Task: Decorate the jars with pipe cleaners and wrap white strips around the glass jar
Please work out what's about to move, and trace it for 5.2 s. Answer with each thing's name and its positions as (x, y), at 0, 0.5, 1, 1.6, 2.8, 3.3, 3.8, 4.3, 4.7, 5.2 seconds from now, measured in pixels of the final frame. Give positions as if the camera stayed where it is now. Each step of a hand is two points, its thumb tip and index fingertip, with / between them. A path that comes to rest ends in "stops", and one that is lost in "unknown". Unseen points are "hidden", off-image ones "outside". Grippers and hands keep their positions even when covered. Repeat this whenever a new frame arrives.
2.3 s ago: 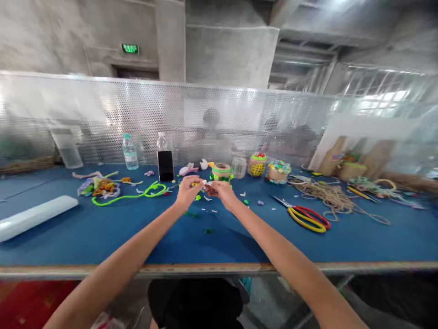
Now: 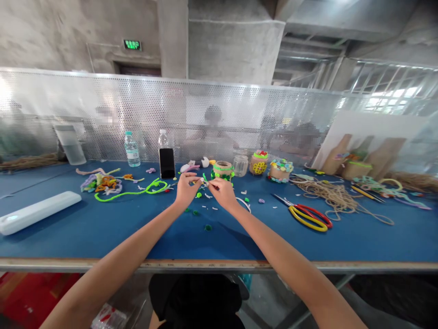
left hand: (202, 179)/(201, 180) (199, 178)/(202, 177) (199, 177)/(202, 175) (202, 179)/(202, 175) (200, 177)/(199, 172) (205, 188)/(207, 187) (203, 186)/(210, 185) (204, 186)/(209, 185) (210, 192)/(210, 186) (210, 194)/(210, 187)
right hand: (207, 184)/(210, 195) (206, 182)/(202, 186) (206, 183)/(201, 186) (208, 183)/(202, 186) (204, 185)/(203, 190) (205, 187)/(206, 192) (208, 186)/(207, 188) (209, 186)/(208, 186) (212, 182)/(210, 185) (212, 181)/(208, 182)

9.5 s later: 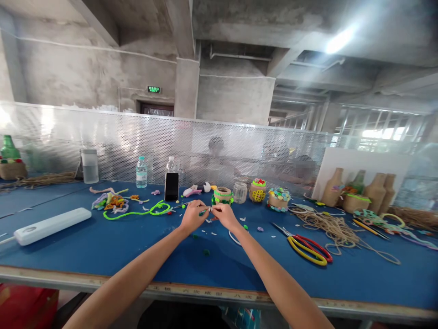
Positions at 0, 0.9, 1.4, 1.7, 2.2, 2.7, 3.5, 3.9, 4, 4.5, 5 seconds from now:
short green pipe cleaner piece: (203, 212) (219, 198) (218, 205) (221, 202) (225, 191) (225, 190) (226, 193) (225, 192) (225, 192) (223, 193) (225, 187)
left hand: (210, 209)/(208, 206) (181, 195)/(178, 190) (217, 204)/(217, 200) (220, 201)/(219, 199) (224, 191)/(222, 189) (223, 187)/(222, 185) stops
right hand: (207, 207)/(208, 212) (224, 195)/(221, 197) (226, 197)/(222, 199) (228, 196)/(224, 198) (241, 187)/(239, 188) (235, 193)/(234, 188) (233, 196)/(230, 191) (229, 194)/(230, 194) (230, 189)/(229, 193) (234, 182)/(228, 182) (239, 178)/(234, 189)

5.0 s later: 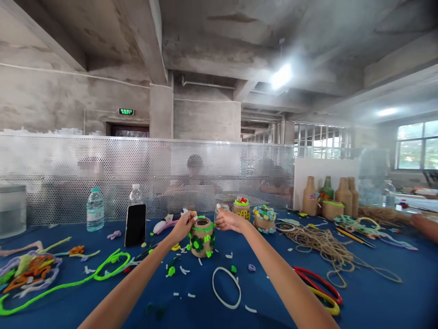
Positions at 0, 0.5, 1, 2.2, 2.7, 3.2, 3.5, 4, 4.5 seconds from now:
short green pipe cleaner piece: (201, 218) (202, 218) (200, 216) (199, 232) stops
left hand: (199, 218)/(199, 215) (200, 218)/(200, 216) (196, 217)/(194, 218) (195, 234)/(193, 236) (193, 231)/(190, 233) (190, 234)/(191, 225) (192, 234)/(198, 226) (193, 231)/(196, 227) (191, 230)/(196, 226)
right hand: (217, 204)/(213, 218) (218, 204)/(213, 219) (214, 211)/(213, 211) (201, 234)/(205, 235) (204, 232)/(203, 235) (205, 230)/(201, 230) (208, 235)/(201, 230) (201, 237)/(199, 233) (200, 236)/(199, 235)

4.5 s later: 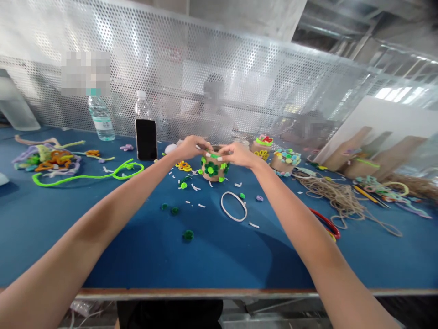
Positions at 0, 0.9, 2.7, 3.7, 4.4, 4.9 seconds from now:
left hand: (207, 154)/(213, 151) (209, 155)/(214, 151) (204, 148)/(213, 150) (212, 153)/(212, 151) (166, 155)/(168, 148) (151, 157)/(151, 153)

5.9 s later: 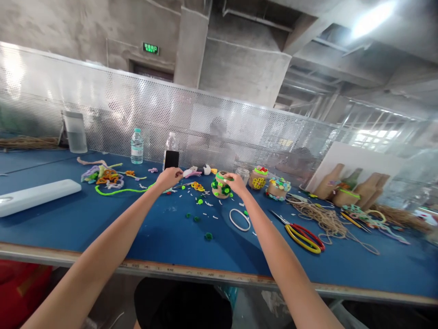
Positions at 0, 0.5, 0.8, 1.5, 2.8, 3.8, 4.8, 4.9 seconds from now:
long bright green pipe cleaner: (138, 191) (138, 191) (138, 191) (138, 191) (138, 191) (162, 186) (193, 178) (195, 178)
left hand: (184, 177)/(182, 174) (183, 177)/(181, 175) (184, 177)/(182, 175) (186, 186)/(185, 182) (203, 196)/(204, 191) (199, 184)/(199, 183) (194, 183)/(196, 182) (196, 183)/(198, 184)

